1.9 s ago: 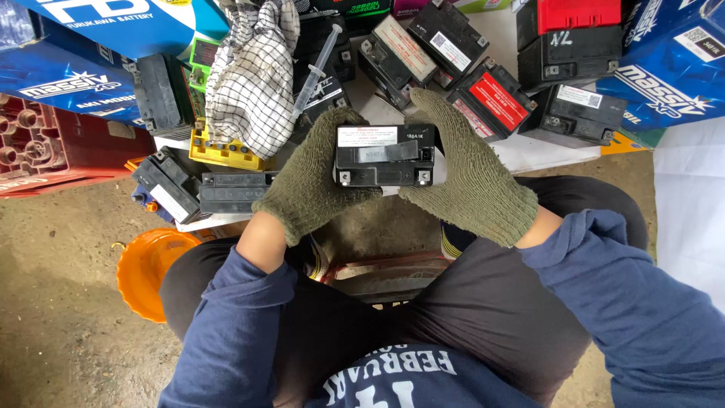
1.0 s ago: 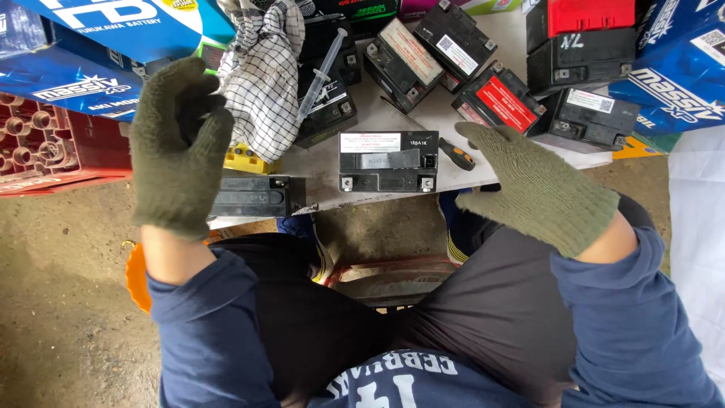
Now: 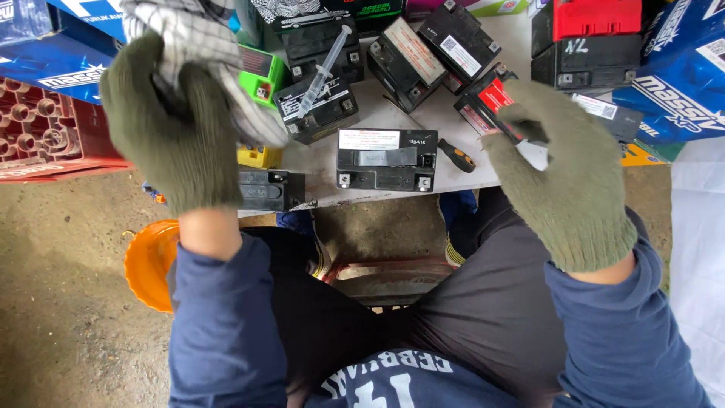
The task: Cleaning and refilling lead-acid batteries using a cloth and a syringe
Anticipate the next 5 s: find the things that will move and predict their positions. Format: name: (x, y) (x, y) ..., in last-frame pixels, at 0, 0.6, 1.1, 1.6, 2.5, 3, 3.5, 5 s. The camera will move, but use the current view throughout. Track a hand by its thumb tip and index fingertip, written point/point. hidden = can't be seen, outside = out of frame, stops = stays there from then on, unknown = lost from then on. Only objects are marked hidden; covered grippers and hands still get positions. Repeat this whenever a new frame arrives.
white checkered cloth: (210, 62) (511, 181) (436, 164) (432, 163) (435, 165) (449, 202) (442, 185) (444, 167)
black tape strip: (387, 158) (371, 152) (356, 147) (357, 150) (354, 148) (350, 147) stops
left hand: (187, 68)/(154, 37) (428, 209)/(416, 142) (373, 165)/(375, 142) (374, 161)/(378, 141) (373, 160)/(378, 138) stops
right hand: (492, 141)/(506, 88) (534, 176)/(521, 134) (442, 194)/(427, 155) (425, 199)/(418, 170) (440, 189)/(425, 159) (459, 163)/(439, 159) (435, 190)/(437, 166) (457, 147)/(443, 124)

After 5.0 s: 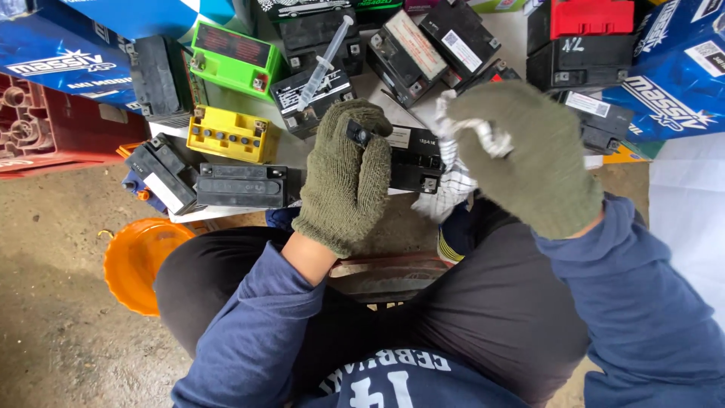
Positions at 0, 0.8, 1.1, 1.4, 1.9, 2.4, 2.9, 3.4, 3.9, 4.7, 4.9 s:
white checkered cloth: (455, 159) (515, 152) (473, 222) (417, 226) (374, 215) (316, 247) (226, 118) (234, 98) (229, 77) stops
clear plastic syringe: (324, 62) (324, 62) (324, 62) (324, 62) (324, 62) (324, 62) (324, 62) (324, 62) (324, 62) outside (496, 37)
black tape strip: (358, 133) (387, 143) stops
left hand: (380, 147)/(389, 128) (413, 176)/(389, 102) (457, 314)/(428, 219) (393, 259)/(411, 188) (367, 283)/(362, 169) (301, 245)/(305, 196) (217, 60)/(211, 33) (236, 47)/outside (320, 88)/(310, 29) (353, 31)/outside (447, 117)/(454, 15)
right hand: (466, 138)/(453, 115) (576, 125)/(561, 102) (506, 215)/(502, 184) (411, 256)/(436, 189) (412, 227)/(414, 187) (386, 232)/(368, 189) (411, 224)/(406, 203) (453, 144)/(449, 102) (446, 126)/(446, 96) (432, 64)/outside (438, 106)/(439, 27)

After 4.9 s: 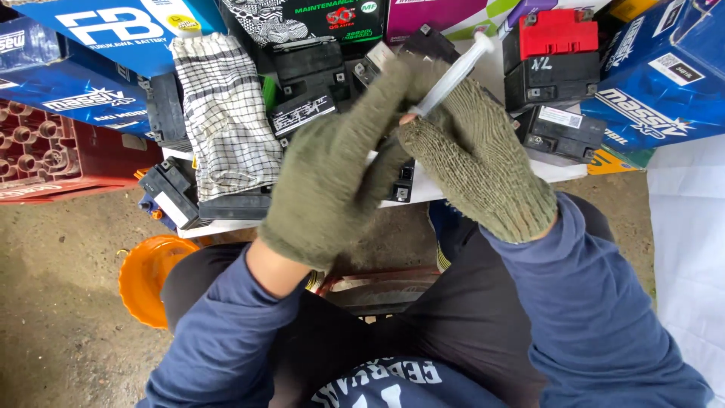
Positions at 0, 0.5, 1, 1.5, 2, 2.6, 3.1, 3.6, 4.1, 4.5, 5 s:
black battery with white warning label: (399, 184) (399, 184) (383, 177) (381, 176) stops
clear plastic syringe: (450, 77) (532, 83) (508, 106) (497, 121) (483, 122) (467, 135) (465, 140) (451, 151) (455, 153) (445, 155) (456, 155)
left hand: (411, 145)/(401, 66) (355, 198)/(330, 115) (375, 189)/(380, 155) (366, 216)/(381, 142) (365, 215)/(380, 137) stops
right hand: (402, 136)/(396, 72) (523, 95)/(517, 71) (594, 99)/(490, 147) (575, 109)/(489, 169) (559, 105)/(462, 165) (529, 115)/(450, 177) (521, 119)/(452, 182) (506, 123)/(438, 142) (412, 159)/(419, 179) (466, 150)/(434, 145) (421, 171)/(449, 120)

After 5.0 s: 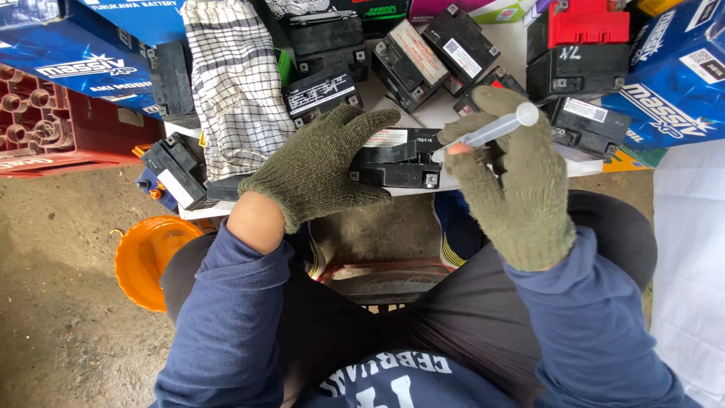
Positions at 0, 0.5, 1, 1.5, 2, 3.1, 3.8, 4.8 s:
clear plastic syringe: (485, 135) (488, 141) (491, 135) (483, 138) (480, 140) (496, 120) (480, 135) (479, 134)
right hand: (448, 151)/(482, 96) (450, 160)/(456, 114) (444, 151)/(534, 74) (445, 157)/(529, 96) (448, 158)/(505, 107) (475, 135)/(583, 65) (454, 156)/(526, 96) (451, 157)/(511, 100)

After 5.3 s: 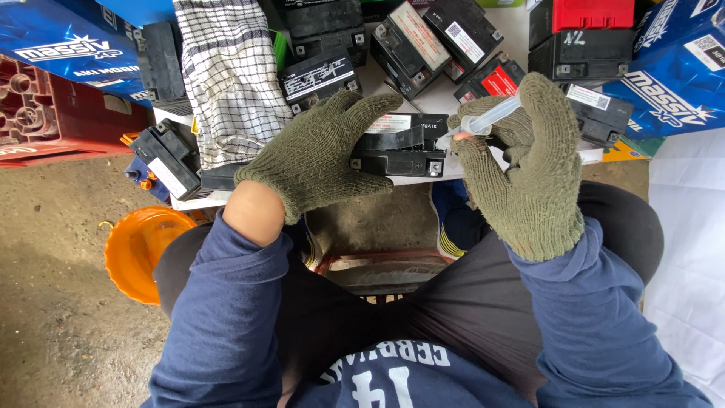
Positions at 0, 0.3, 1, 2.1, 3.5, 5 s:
clear plastic syringe: (485, 119) (484, 120) (485, 120) (483, 121) (519, 107) (468, 117)
right hand: (456, 144)/(524, 83) (456, 144)/(525, 85) (457, 143)/(523, 83) (457, 142)/(520, 85) (495, 114)/(614, 57) (441, 139)/(507, 80)

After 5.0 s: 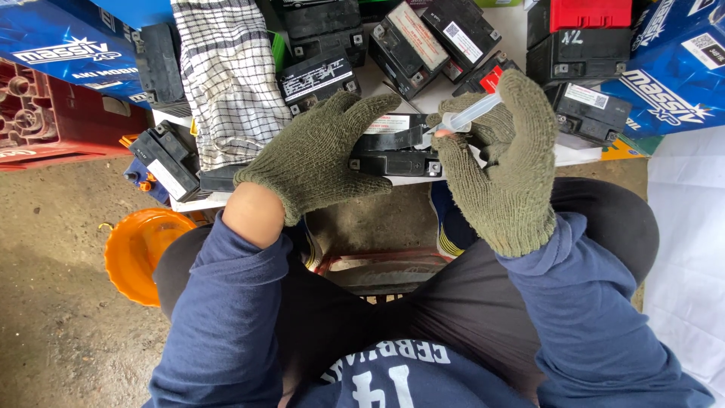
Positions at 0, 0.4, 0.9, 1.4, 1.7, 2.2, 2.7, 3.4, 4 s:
clear plastic syringe: (464, 117) (452, 126) (448, 126) (454, 125) (455, 127) (455, 127) (455, 126) (462, 126) (484, 111)
left hand: (373, 188)/(392, 98) (374, 187)/(392, 99) (364, 189)/(393, 97) (358, 190)/(393, 93) (359, 189)/(393, 95) (360, 189)/(393, 96) (361, 188)/(393, 96) (349, 188)/(379, 79) (343, 185)/(357, 88)
right hand: (438, 139)/(502, 80) (432, 146)/(473, 103) (432, 150)/(465, 95) (432, 146)/(480, 99) (437, 147)/(483, 95) (436, 145)/(478, 92) (439, 146)/(482, 93) (442, 150)/(503, 85) (456, 133)/(557, 64)

